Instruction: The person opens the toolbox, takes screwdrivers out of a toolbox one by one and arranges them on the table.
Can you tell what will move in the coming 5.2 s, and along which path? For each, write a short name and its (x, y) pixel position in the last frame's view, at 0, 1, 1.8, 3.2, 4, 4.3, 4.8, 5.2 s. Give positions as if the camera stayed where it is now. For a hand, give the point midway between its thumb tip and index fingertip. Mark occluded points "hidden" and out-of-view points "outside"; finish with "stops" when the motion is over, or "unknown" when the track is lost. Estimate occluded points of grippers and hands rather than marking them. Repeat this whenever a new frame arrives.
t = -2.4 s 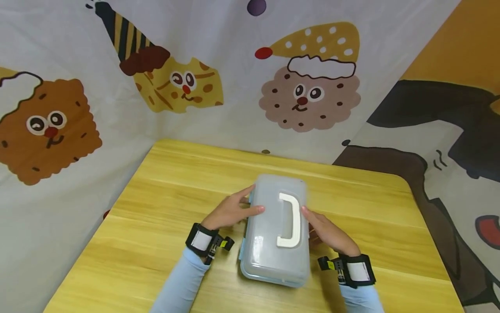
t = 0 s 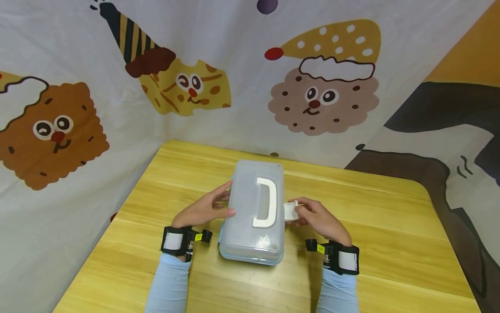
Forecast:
blue toolbox with clear lid: (254, 213) (254, 213) (254, 213) (240, 211) (233, 213) stops
right hand: (295, 206) (287, 208) (284, 209) (269, 200) (302, 186) (299, 186) (284, 193) (263, 198)

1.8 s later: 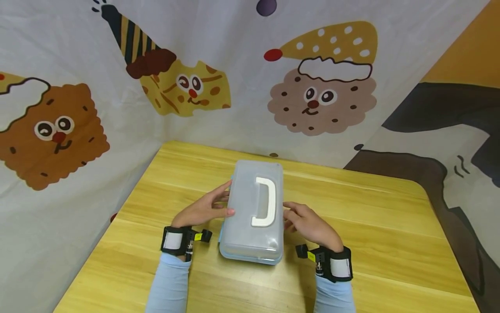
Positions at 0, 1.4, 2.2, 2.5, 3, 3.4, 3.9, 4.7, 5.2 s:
blue toolbox with clear lid: (254, 212) (241, 209) (233, 212) stops
left hand: (235, 195) (207, 211) (166, 211) (169, 215) (169, 202) stops
right hand: (284, 209) (269, 199) (302, 185) (298, 185) (284, 192) (263, 197) (262, 207) (262, 201) (258, 202)

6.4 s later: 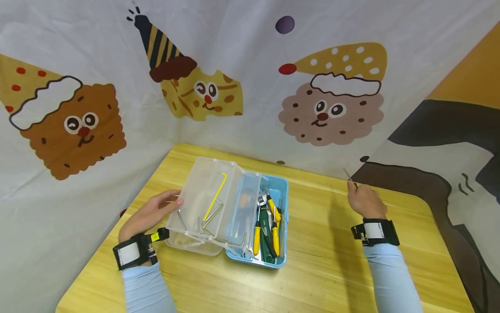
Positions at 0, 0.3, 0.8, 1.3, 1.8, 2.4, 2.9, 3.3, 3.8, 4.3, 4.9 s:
small black screwdriver: (354, 183) (368, 202) (370, 206) (370, 206) (369, 207) (369, 210) stops
yellow screwdriver: (258, 231) (258, 231) (258, 231) (258, 231) (258, 231) (258, 231) (258, 231) (258, 231) (258, 242) (260, 237) (281, 186)
right hand: (355, 194) (378, 206) (378, 215) (379, 216) (377, 216) (344, 199) (284, 207) (262, 228) (259, 229) (264, 211) (282, 189)

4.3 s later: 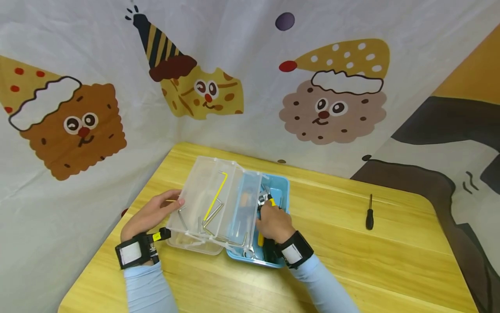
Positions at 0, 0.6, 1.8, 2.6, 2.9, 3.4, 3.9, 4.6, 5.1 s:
yellow screwdriver: (261, 237) (282, 186) (390, 179) (390, 213) (386, 215) (384, 219) stops
right hand: (265, 211) (282, 189) (393, 189) (395, 220) (391, 223) (389, 224) (384, 212) (348, 181) (303, 181)

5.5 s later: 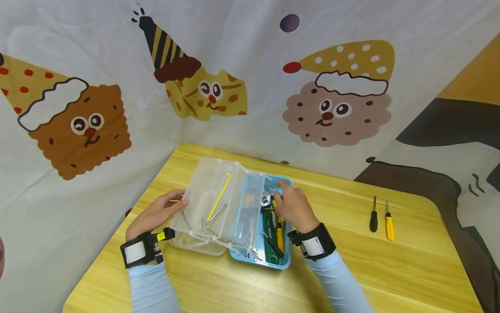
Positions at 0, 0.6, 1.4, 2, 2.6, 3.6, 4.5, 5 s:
large black screwdriver: hidden hidden hidden hidden (361, 189) (390, 252) (380, 253) hidden
right hand: (276, 188) (258, 211) (273, 216) (288, 195) (361, 192) (395, 262) (385, 265) (373, 256)

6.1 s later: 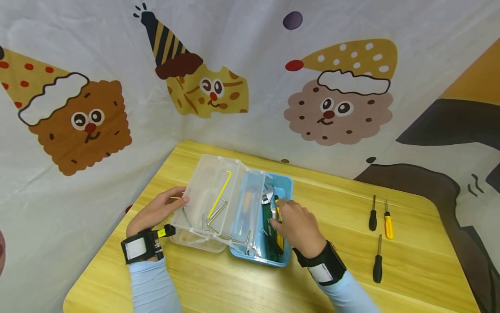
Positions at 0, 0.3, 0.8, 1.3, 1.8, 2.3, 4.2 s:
slim black screwdriver: (271, 241) hidden hidden hidden (302, 193) (373, 205) (396, 255)
right hand: (276, 217) (270, 235) (270, 237) (271, 230) (302, 198) (372, 209) (400, 267)

